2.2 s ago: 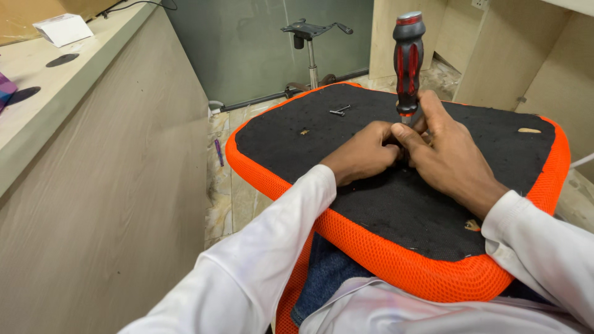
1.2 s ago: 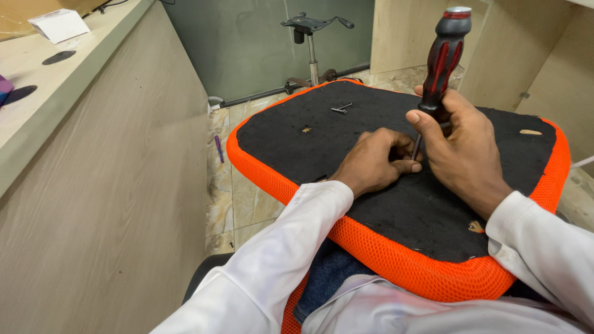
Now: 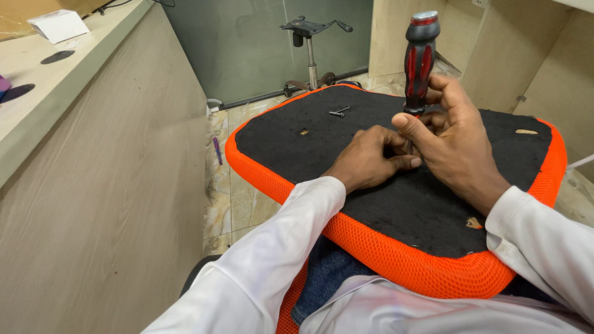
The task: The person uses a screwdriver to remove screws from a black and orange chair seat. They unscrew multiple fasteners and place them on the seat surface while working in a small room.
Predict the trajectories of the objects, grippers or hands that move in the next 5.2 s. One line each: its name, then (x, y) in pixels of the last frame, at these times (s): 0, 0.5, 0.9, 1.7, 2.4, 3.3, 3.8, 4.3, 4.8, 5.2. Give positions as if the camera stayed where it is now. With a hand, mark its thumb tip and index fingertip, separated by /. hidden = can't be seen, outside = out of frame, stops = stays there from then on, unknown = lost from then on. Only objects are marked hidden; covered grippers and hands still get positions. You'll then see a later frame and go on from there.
red and black screwdriver: (417, 83) (412, 83) (415, 81) (425, 80) (430, 78) (425, 79) (415, 79) (424, 77) (428, 78) (420, 76)
left hand: (420, 162)/(411, 162) (419, 159)/(399, 167) (422, 159)/(407, 164) (418, 164)/(412, 160) (418, 160)/(397, 159) (418, 151)/(418, 144) (416, 159)/(404, 154) (417, 159)/(402, 155) (414, 156)/(407, 147) (414, 157)/(413, 146)
right hand: (399, 118)/(417, 80) (403, 111)/(413, 80) (410, 102)/(412, 79) (404, 108)/(422, 81) (406, 109)/(434, 73) (405, 113)/(420, 82) (417, 103)/(416, 78) (412, 105)/(419, 79) (408, 107)/(416, 83) (406, 106)/(408, 95)

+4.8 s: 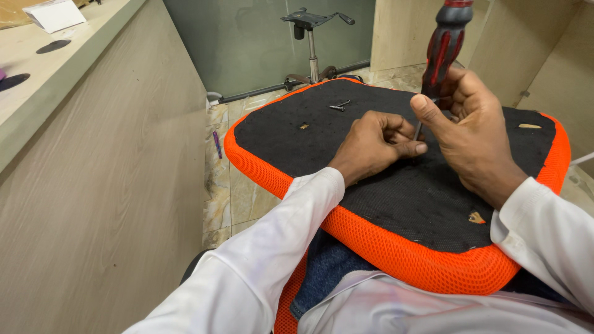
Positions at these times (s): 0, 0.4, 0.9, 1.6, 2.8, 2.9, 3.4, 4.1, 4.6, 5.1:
red and black screwdriver: (437, 70) (428, 68) (422, 68) (423, 70) (428, 71) (426, 73) (440, 72) (447, 74) (450, 75) (431, 72)
left hand: (420, 151)/(413, 141) (420, 152)/(419, 141) (423, 150)/(421, 140) (420, 152)/(422, 144) (428, 158)/(424, 144) (428, 159)/(423, 147) (426, 155)/(427, 140) (428, 160)/(413, 149) (428, 156)/(411, 149) (429, 149)/(423, 143)
right hand: (416, 99)/(424, 75) (414, 98)/(416, 87) (416, 99)/(412, 91) (418, 99)/(417, 85) (421, 104)/(427, 86) (420, 104)/(422, 88) (427, 96)/(432, 79) (426, 99)/(437, 70) (418, 105)/(425, 78) (423, 99)/(415, 88)

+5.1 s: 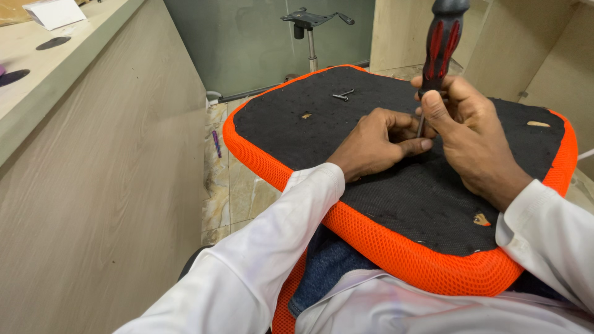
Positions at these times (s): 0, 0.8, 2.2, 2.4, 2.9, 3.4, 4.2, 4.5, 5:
red and black screwdriver: (435, 68) (422, 72) (433, 72) (434, 71) (428, 71) (444, 71) (447, 71) (437, 69) (435, 69)
left hand: (432, 146)/(427, 140) (434, 146)/(420, 151) (429, 153)/(416, 144) (426, 149)/(429, 138) (427, 153)/(417, 140) (429, 148)/(420, 141) (435, 148)/(412, 145) (432, 136)/(434, 125) (430, 139)/(425, 132)
right hand: (427, 95)/(418, 85) (421, 107)/(433, 64) (417, 113)/(444, 69) (422, 109)/(439, 66) (408, 116)/(420, 88) (414, 108)/(424, 70) (420, 100)/(433, 69) (433, 87)/(421, 75) (435, 89)/(437, 77)

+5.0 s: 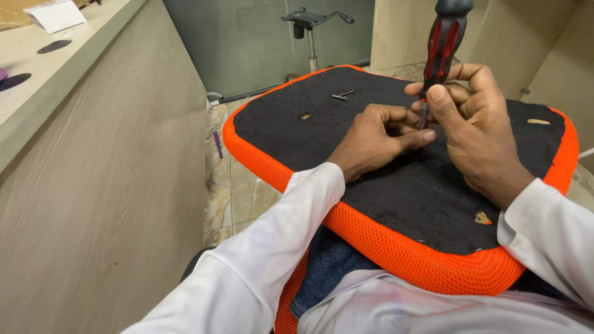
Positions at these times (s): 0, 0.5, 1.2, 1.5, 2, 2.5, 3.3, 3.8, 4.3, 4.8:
red and black screwdriver: (437, 68) (436, 68) (453, 69) (437, 67) (428, 69) (430, 68) (428, 66) (437, 66) (444, 68) (449, 68)
left hand: (432, 139)/(427, 131) (433, 142)/(413, 143) (434, 142)/(417, 143) (434, 133)/(430, 124) (432, 133)/(432, 127) (431, 130)/(431, 121) (425, 133)/(426, 122) (429, 136)/(431, 124) (430, 140)/(427, 126) (432, 145)/(418, 136)
right hand: (437, 88)/(439, 76) (426, 98)/(445, 76) (428, 98)/(445, 83) (434, 93)/(424, 75) (433, 94)/(422, 82) (430, 89)/(428, 80) (430, 86)/(419, 81) (443, 88)/(424, 79) (435, 89)/(431, 81) (429, 94)/(446, 79)

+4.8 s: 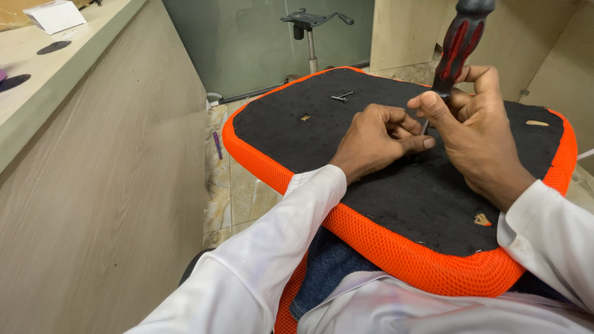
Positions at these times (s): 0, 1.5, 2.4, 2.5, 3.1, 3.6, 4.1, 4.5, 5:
red and black screwdriver: (448, 69) (442, 68) (429, 68) (429, 68) (424, 67) (427, 67) (431, 68) (435, 67) (427, 67)
left hand: (432, 145)/(418, 136) (428, 142)/(419, 136) (429, 138)/(426, 128) (429, 141)/(421, 134) (426, 138)/(419, 132) (428, 135)/(427, 126) (429, 140)/(419, 137) (428, 140)/(421, 133) (424, 139)/(420, 128)
right hand: (429, 95)/(446, 80) (431, 88)/(431, 76) (432, 93)/(424, 73) (430, 98)/(439, 69) (429, 97)/(434, 66) (427, 93)/(417, 84) (431, 94)/(433, 79) (428, 97)/(435, 71) (435, 88)/(414, 85)

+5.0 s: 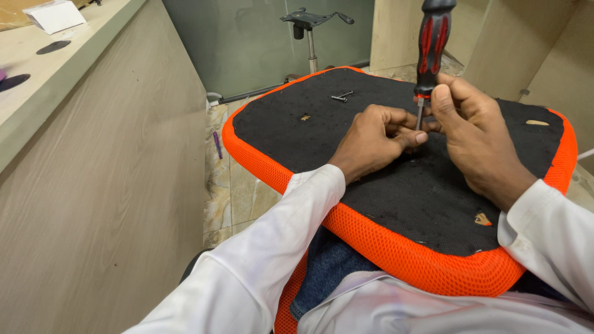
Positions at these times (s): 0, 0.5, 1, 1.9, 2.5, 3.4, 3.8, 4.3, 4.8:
red and black screwdriver: (428, 67) (433, 67) (439, 68) (424, 70) (422, 70) (442, 70) (426, 68) (428, 69) (440, 68)
left hand: (424, 139)/(421, 128) (430, 139)/(427, 127) (429, 143)/(416, 139) (429, 139)/(421, 132) (430, 135)/(426, 131) (432, 144)/(416, 143) (432, 139)/(419, 137) (431, 136)/(427, 128) (432, 138)/(424, 133)
right hand: (436, 88)/(415, 85) (437, 90)/(421, 85) (431, 93)/(436, 74) (430, 94)/(420, 76) (432, 93)/(415, 82) (430, 96)/(448, 72) (429, 97)/(428, 71) (433, 92)/(416, 89) (436, 91)/(429, 74)

